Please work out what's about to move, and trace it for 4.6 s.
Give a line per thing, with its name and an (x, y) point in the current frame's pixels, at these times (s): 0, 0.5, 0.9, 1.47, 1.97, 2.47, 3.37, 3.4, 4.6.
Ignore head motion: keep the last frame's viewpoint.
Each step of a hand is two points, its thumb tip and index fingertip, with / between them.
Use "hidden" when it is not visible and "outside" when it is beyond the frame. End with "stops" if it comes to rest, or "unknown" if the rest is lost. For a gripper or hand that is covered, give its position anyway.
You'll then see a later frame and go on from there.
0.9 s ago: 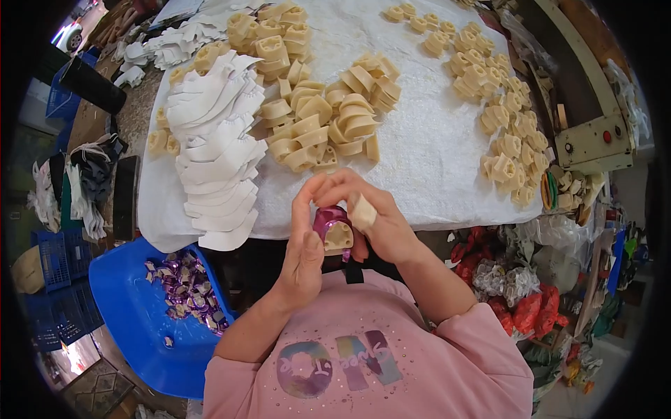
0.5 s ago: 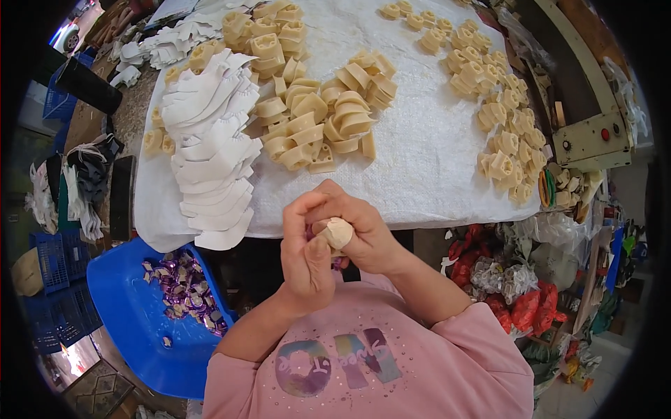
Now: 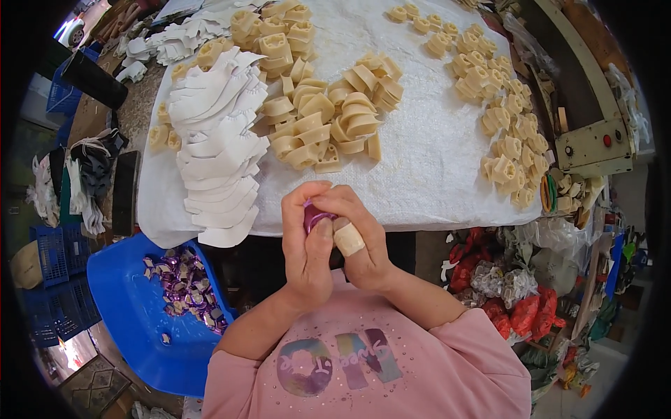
beige shoe heel wrapped in shiny purple material: (320, 221) (320, 212) (330, 225) (336, 230) (333, 220) (312, 215) (296, 225) stops
left hand: (315, 221)/(305, 180) (360, 257)/(296, 171) (333, 236)/(325, 200) (352, 234)/(325, 213) (351, 216)/(317, 208) (337, 221)/(307, 203) (304, 231)/(294, 228) stops
right hand: (334, 231)/(313, 201) (323, 226)/(326, 200) (343, 194)/(339, 203) (353, 204)/(336, 208) (356, 197)/(329, 192) (341, 216)/(323, 183) (305, 236)/(306, 211) stops

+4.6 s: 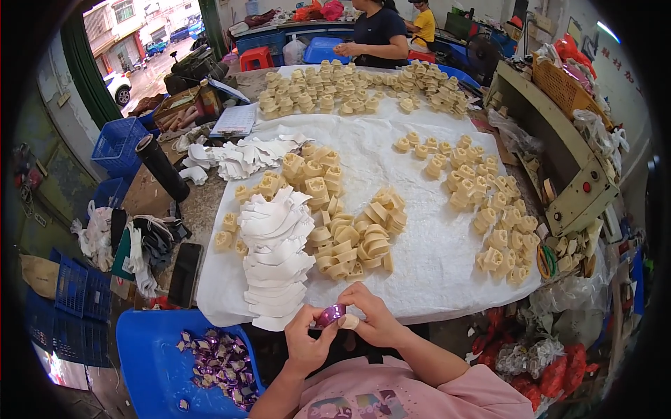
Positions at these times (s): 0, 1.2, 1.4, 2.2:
left hand: (336, 320)/(328, 317) (344, 320)/(334, 318) (325, 324)/(318, 320) (233, 375)/(223, 368)
right hand: (338, 323)/(338, 305) (341, 322)/(342, 306) (337, 323)/(335, 308) (327, 291)/(322, 275)

